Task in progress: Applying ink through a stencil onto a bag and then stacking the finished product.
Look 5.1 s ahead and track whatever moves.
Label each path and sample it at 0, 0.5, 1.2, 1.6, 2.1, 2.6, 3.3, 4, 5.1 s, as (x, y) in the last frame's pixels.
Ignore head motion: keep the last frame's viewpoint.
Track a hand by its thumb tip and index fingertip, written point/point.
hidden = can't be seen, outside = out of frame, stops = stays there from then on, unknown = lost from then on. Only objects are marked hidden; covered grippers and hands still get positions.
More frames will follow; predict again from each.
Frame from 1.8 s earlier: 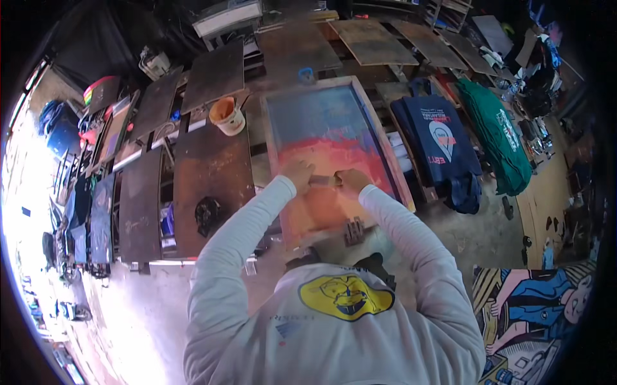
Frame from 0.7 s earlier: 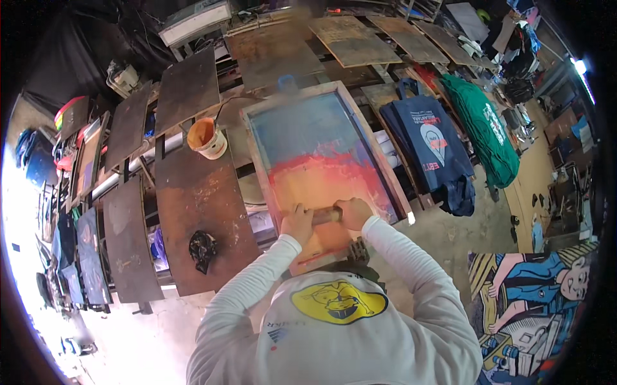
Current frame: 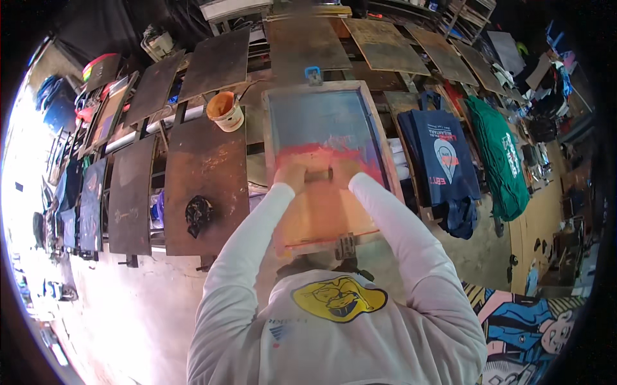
wooden squeegee: (317, 176) (328, 214) (334, 204) (320, 219) (335, 211) (334, 199) (357, 187) (330, 196) (338, 189)
left hand: (304, 179)/(304, 174) (318, 222)/(312, 214) (324, 219)/(318, 210) (305, 234)/(302, 217) (319, 214)/(321, 204) (317, 200)/(321, 189) (344, 179)/(347, 175) (323, 182)/(327, 181) (333, 178)/(339, 176)
right hand: (332, 177)/(333, 173) (338, 219)/(344, 208) (343, 205)/(343, 197) (336, 219)/(333, 210) (350, 214)/(350, 205) (347, 212)/(350, 207) (351, 204)/(359, 207) (332, 214)/(336, 216) (338, 207)/(342, 209)

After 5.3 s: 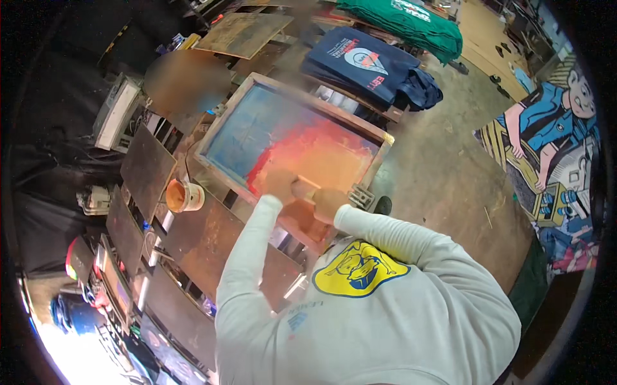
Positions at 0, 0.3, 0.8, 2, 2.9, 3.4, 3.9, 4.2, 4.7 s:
wooden squeegee: (304, 192) (287, 173) (318, 194) (295, 186) (294, 176) (327, 203) (282, 182) (267, 166) (277, 174)
left hand: (293, 187)/(296, 180) (275, 180)/(275, 175) (313, 210)/(302, 201) (293, 198)/(282, 193) (293, 188)/(286, 184) (325, 214)/(315, 208) (270, 177)/(255, 175) (268, 175)/(255, 166) (276, 182)/(268, 179)
right hand: (316, 205)/(319, 201) (304, 177)/(303, 172) (336, 186)/(325, 181) (304, 173)/(299, 168) (302, 166)/(302, 166) (339, 198)/(333, 190) (292, 177)/(288, 170) (273, 170)/(271, 156) (285, 168)/(284, 163)

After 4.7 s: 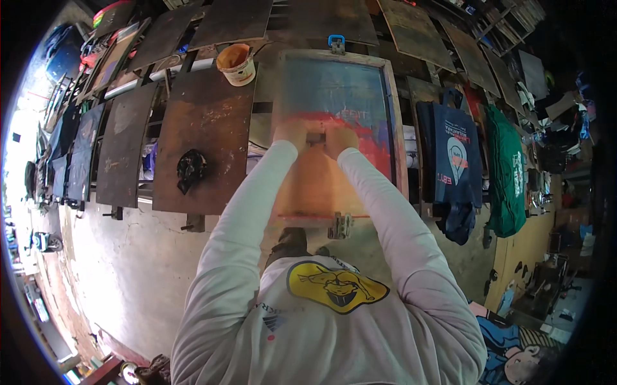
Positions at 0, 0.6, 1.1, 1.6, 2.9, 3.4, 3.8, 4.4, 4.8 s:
wooden squeegee: (315, 139) (314, 194) (321, 167) (317, 121) (315, 167) (317, 122) (314, 158) (321, 190) (320, 177)
left hand: (308, 143)/(305, 133) (310, 199)/(304, 190) (315, 177)/(305, 163) (311, 127)/(305, 119) (310, 177)/(313, 158) (312, 128)/(309, 118) (304, 156)/(303, 152) (317, 193)/(310, 183) (316, 185)/(314, 170)
right hand: (325, 143)/(330, 139) (324, 201)/(330, 192) (329, 177)/(333, 167) (321, 127)/(330, 123) (324, 175)/(329, 166) (324, 129)/(332, 126) (323, 162)/(327, 159) (328, 196)/(334, 186) (329, 193)/(332, 179)

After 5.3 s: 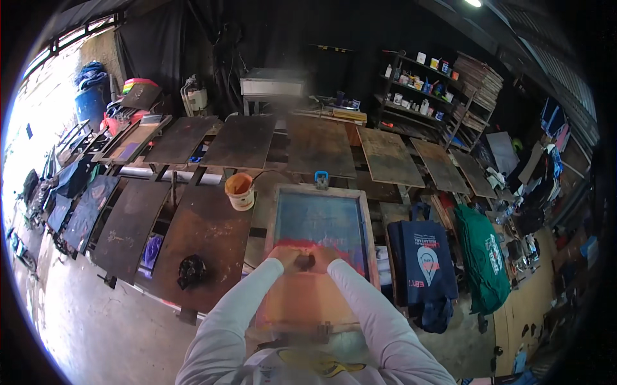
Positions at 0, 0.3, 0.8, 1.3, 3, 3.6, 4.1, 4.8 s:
wooden squeegee: (305, 260) (298, 265) (301, 296) (304, 302) (302, 239) (301, 276) (304, 301) (299, 245)
left hand: (304, 264)/(303, 252) (292, 262)/(290, 254) (292, 302)/(290, 291) (296, 309)/(292, 297) (295, 247)/(294, 240) (293, 277)/(290, 269) (296, 302)/(292, 294) (291, 254)/(289, 246)
right hand: (309, 267)/(312, 259) (307, 265)/(310, 262) (310, 300)/(311, 293) (313, 306)/(316, 298) (306, 247)/(313, 242) (308, 277)/(313, 275) (311, 301)/(314, 298) (303, 252)/(309, 247)

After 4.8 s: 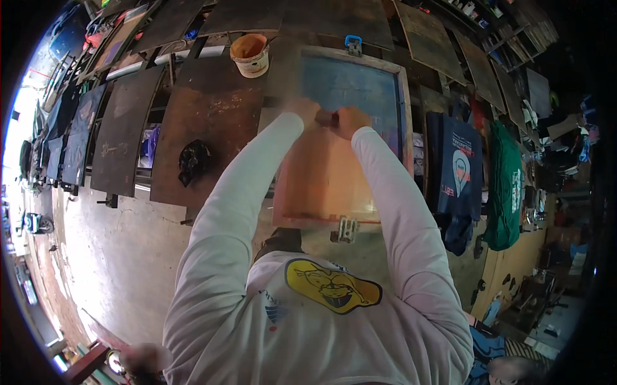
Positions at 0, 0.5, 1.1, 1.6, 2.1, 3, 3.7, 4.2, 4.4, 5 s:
wooden squeegee: (327, 118) (319, 153) (327, 147) (306, 139) (329, 151) (304, 145) (324, 147) (330, 157) (311, 146) (324, 130)
left hand: (317, 129)/(314, 119) (308, 157)/(306, 148) (319, 166)/(316, 159) (317, 160)/(304, 141) (339, 174)/(326, 152) (317, 165)/(305, 145) (332, 177)/(320, 156) (330, 179)/(322, 166) (315, 166)/(309, 159) (317, 149)/(315, 133)
right hand: (331, 128)/(339, 122) (329, 153)/(332, 150) (335, 142)/(329, 137) (313, 125)/(303, 122) (338, 136)/(328, 133) (314, 128)/(307, 125) (332, 133)/(324, 131) (340, 144)/(335, 142) (324, 134)/(318, 133) (338, 125)/(335, 122)

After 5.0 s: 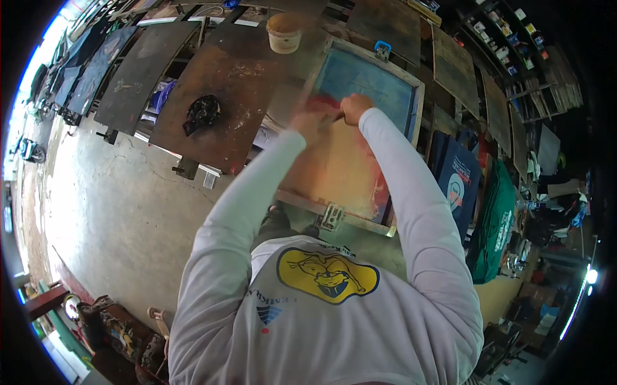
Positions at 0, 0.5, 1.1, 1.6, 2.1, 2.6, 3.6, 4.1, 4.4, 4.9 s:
wooden squeegee: (333, 116) (330, 157) (341, 111) (336, 148) (322, 154) (321, 149) (317, 181) (338, 165) (335, 161) (310, 164)
left hand: (322, 132)/(324, 116) (322, 160)/(328, 146) (326, 118)/(326, 109) (323, 150)/(317, 137) (320, 157)/(319, 141) (306, 150)/(307, 136) (301, 173)/(311, 166) (322, 159)/(326, 154) (321, 147)/(327, 146) (310, 141)/(317, 144)
right hand: (347, 116)/(345, 113) (347, 161)/(353, 156) (351, 126)/(357, 125) (352, 156)/(357, 154) (339, 163)/(342, 159) (338, 156)/(343, 152) (328, 195)/(337, 193) (342, 180)/(352, 181) (341, 176)/(350, 180) (305, 177)/(312, 187)

